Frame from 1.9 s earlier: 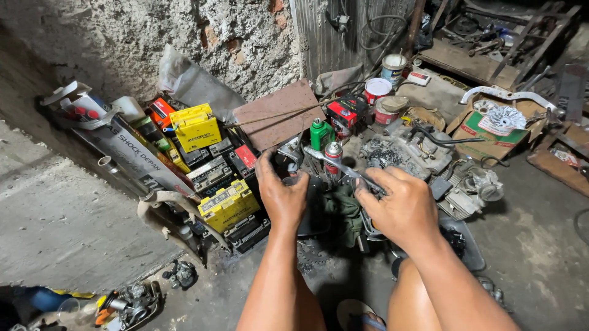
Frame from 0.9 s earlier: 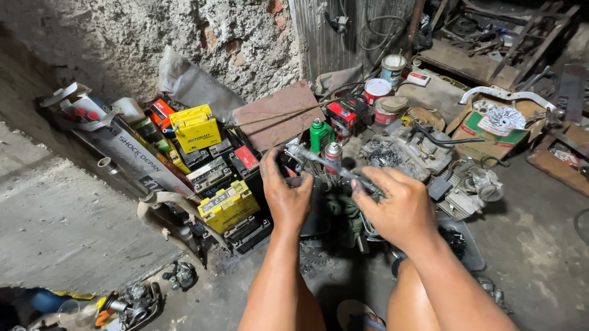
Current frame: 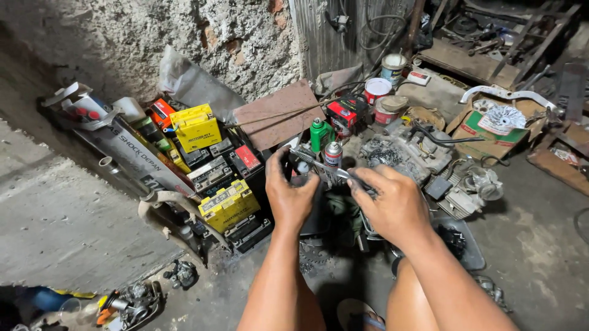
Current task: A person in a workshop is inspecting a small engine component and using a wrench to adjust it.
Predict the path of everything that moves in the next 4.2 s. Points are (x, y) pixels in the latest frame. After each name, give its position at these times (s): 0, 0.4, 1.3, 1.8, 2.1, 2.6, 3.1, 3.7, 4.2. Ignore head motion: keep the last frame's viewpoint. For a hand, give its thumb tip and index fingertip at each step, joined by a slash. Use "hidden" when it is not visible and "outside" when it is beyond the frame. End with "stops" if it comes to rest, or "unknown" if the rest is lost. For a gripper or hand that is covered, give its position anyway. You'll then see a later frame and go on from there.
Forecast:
slim hand tool with green and black handle: (335, 171) (345, 195) (346, 169) (337, 172) (337, 172) (342, 173) (350, 161) (342, 174) (332, 174)
left hand: (310, 177)/(287, 150) (301, 168)/(285, 154) (283, 162)/(292, 166) (286, 161)/(292, 162) (301, 165)/(295, 156) (306, 160)/(292, 150) (286, 159)/(293, 160) (284, 164)/(291, 163) (283, 160)/(287, 163)
right hand: (352, 186)/(353, 176) (353, 205)/(351, 185) (359, 182)/(354, 167) (351, 185)/(345, 175) (351, 190)/(345, 183) (353, 185)/(346, 180) (359, 177)/(359, 161) (355, 186)/(353, 171) (347, 191)/(344, 179)

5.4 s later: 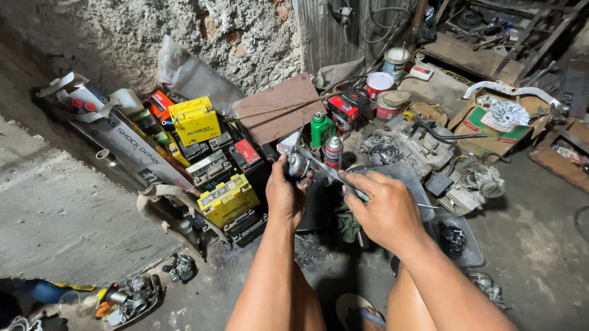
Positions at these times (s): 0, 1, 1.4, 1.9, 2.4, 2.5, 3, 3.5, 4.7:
small silver metal engine component: (297, 165) (299, 159) (298, 159) (306, 162) (304, 157) (304, 155) (299, 155) (304, 154) (306, 155)
left hand: (284, 155)/(291, 160) (289, 156)/(292, 144) (286, 156)/(291, 158) (294, 152)/(300, 161) (290, 156)/(293, 154) (294, 156)/(293, 150) (290, 155)/(285, 152) (294, 154)/(292, 151) (294, 154)/(295, 152)
right hand: (348, 194)/(344, 178) (357, 187)/(357, 177) (350, 184)/(352, 173) (347, 184)/(345, 174) stops

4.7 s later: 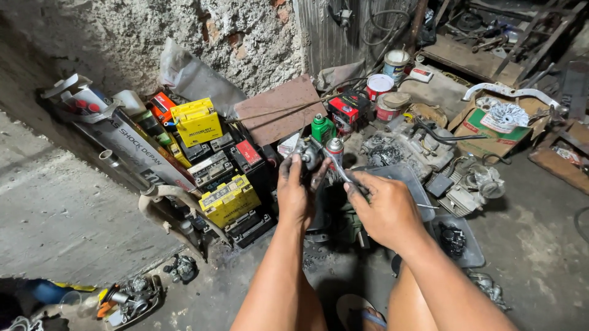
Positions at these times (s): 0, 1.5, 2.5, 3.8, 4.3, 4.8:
left hand: (296, 155)/(297, 152) (288, 156)/(289, 155) (291, 155)/(303, 164) (288, 158)/(305, 165) (292, 155)/(293, 153) (296, 159)/(284, 157)

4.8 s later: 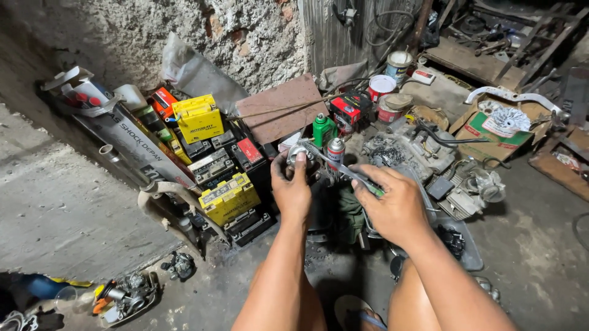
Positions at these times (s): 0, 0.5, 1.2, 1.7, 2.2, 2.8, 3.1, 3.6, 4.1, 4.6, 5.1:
small silver metal engine component: (300, 154) (299, 152) (289, 150) (304, 159) (310, 161) (311, 162) (310, 161) (304, 158) stops
slim hand tool with green and black handle: (344, 169) (349, 168) (359, 164) (355, 163) (358, 159) (354, 160) (352, 161) (351, 167) (353, 163) (349, 173) (352, 171)
left hand: (299, 157)/(287, 155) (305, 157)/(286, 151) (291, 152)/(276, 151) (291, 152)/(299, 159) (297, 149)/(305, 160) (300, 150)/(307, 161) (300, 152)/(306, 160) (296, 152)/(301, 156) (293, 151)/(298, 156) (290, 152)/(292, 155) (291, 153)/(290, 155)
right hand: (355, 182)/(353, 169) (364, 182)/(363, 169) (374, 177)/(373, 165) (369, 175)/(366, 164) (373, 171)/(369, 160) (371, 175)/(365, 164) (371, 175)/(365, 164) (367, 178)/(363, 169) (370, 176)/(367, 167) (365, 186)/(364, 175) (370, 184)/(366, 173)

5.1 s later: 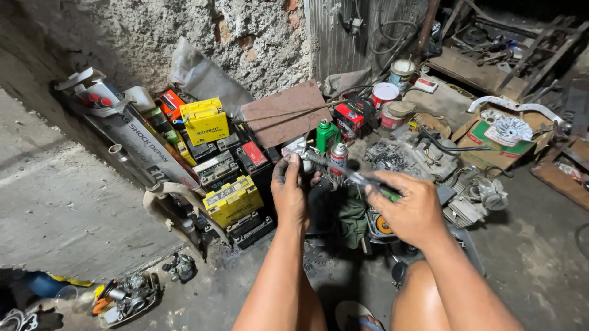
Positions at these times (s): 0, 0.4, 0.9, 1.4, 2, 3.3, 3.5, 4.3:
small silver metal engine component: (305, 162) (304, 154) (303, 151) (302, 151) (305, 151) (305, 149) (311, 154) (317, 156)
slim hand tool with green and black handle: (355, 177) (364, 173) (360, 167) (363, 166) (358, 169) stops
left hand: (295, 158)/(294, 160) (303, 157)/(291, 154) (308, 160)/(288, 152) (308, 159)/(288, 150) (303, 162)/(298, 157) (306, 161)/(299, 157) (313, 162)/(308, 159) (316, 165)/(312, 163)

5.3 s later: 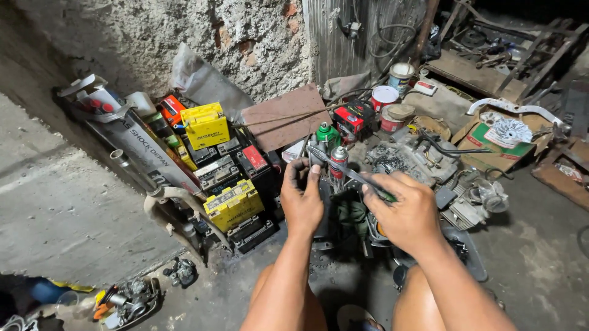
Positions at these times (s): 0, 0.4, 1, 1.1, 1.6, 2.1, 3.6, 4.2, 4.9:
small silver metal engine component: (315, 158) (311, 154) (314, 154) (315, 154) (315, 155) (317, 155) (315, 157) (315, 164) (299, 168)
slim hand tool with green and black handle: (353, 175) (365, 168) (365, 168) (363, 168) (363, 171) (356, 173) (362, 167) (341, 214) (358, 183)
left hand: (314, 167)/(310, 165) (308, 168)/(302, 164) (309, 163)/(305, 162) (310, 163)/(306, 162) (309, 162)/(304, 164) (313, 163)/(307, 165) (310, 164)/(309, 168) (308, 170)/(310, 172) (290, 173)/(293, 175)
right hand: (364, 189)/(367, 180) (380, 179)/(378, 173) (380, 181)/(375, 171) (379, 182)/(375, 170) (376, 183)/(378, 176) (368, 185)/(372, 180) (374, 179)/(374, 173) (352, 217)/(351, 207) (368, 198)/(368, 182)

